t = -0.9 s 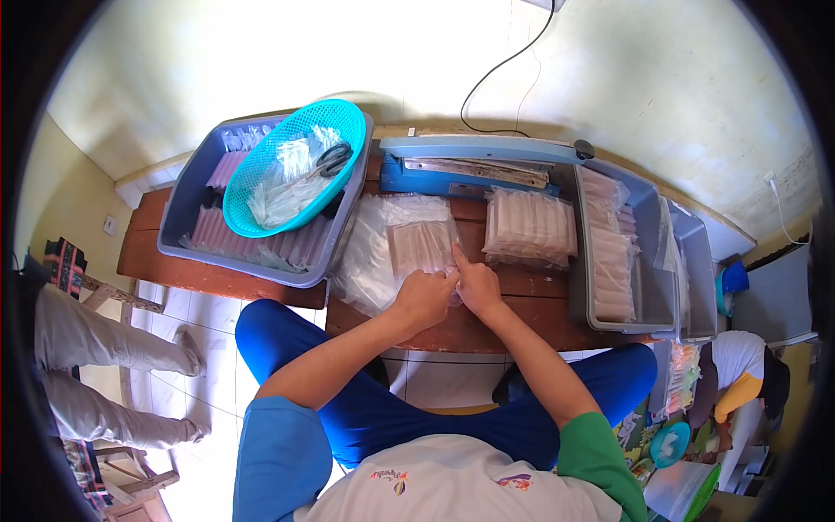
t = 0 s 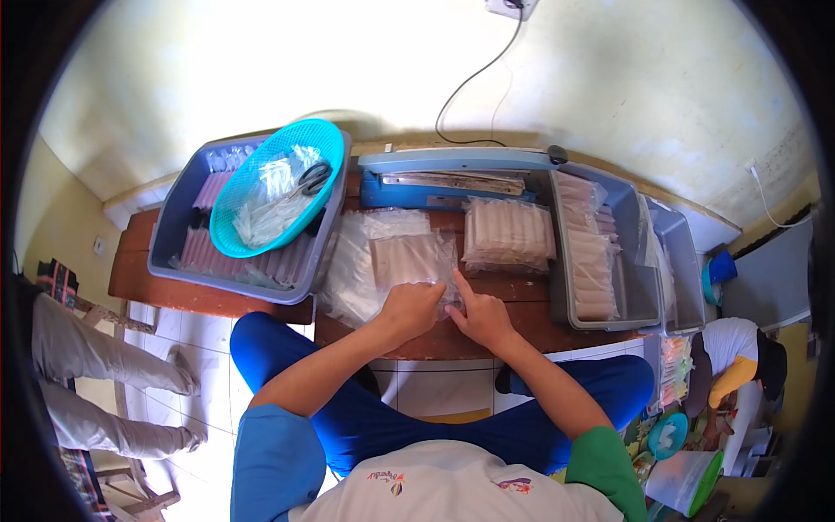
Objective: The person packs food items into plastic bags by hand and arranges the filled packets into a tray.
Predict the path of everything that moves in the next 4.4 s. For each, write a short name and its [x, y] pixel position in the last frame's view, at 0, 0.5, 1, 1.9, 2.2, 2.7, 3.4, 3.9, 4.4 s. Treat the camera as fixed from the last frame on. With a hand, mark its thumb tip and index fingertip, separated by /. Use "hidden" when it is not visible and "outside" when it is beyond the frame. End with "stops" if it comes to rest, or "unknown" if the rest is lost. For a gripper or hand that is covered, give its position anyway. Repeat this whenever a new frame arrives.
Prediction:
light brown ice stick: hidden hidden [618, 238] [614, 238] [620, 232] [611, 228] [495, 308] [451, 310] [446, 295]
left hand: [431, 306]/[435, 295] [549, 266]/[553, 253] [617, 236]/[618, 232] [606, 244]/[608, 235] [611, 243]/[617, 234] [589, 235]/[591, 215] [446, 310]/[447, 285] [442, 292]/[440, 287] [446, 293]/[442, 288]
right hand: [452, 306]/[459, 267] [577, 263]/[579, 256] [621, 252]/[618, 245] [622, 250]/[623, 247] [624, 233]/[628, 231] [624, 236]/[632, 226] [506, 310]/[510, 299] [450, 329]/[460, 322] [447, 305]/[452, 307]

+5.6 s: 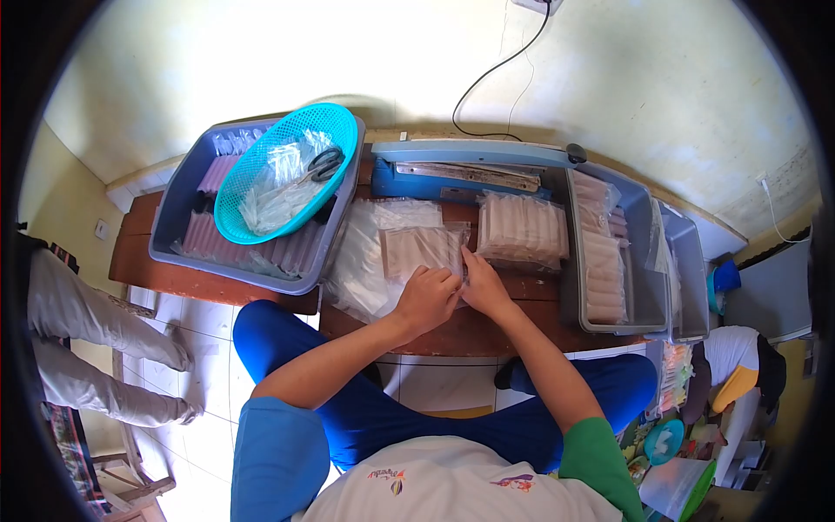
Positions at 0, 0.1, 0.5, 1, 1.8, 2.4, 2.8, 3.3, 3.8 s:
light brown ice stick: hidden hidden hidden hidden [621, 239] [617, 239] [623, 235] [628, 218] [514, 260]
left hand: [458, 293]/[454, 290] [459, 294]/[454, 290] [458, 295]/[457, 289] [466, 301]/[472, 296] [621, 238]/[624, 231] [610, 238]/[605, 240] [612, 237]/[613, 233] [617, 226]/[619, 211] [501, 275]/[500, 250]
right hand: [458, 285]/[464, 245] [460, 283]/[463, 247] [462, 280]/[461, 249] [479, 302]/[482, 271] [627, 245]/[627, 240] [621, 253]/[617, 245] [633, 240]/[633, 238] [634, 212]/[643, 213] [530, 269]/[537, 251]

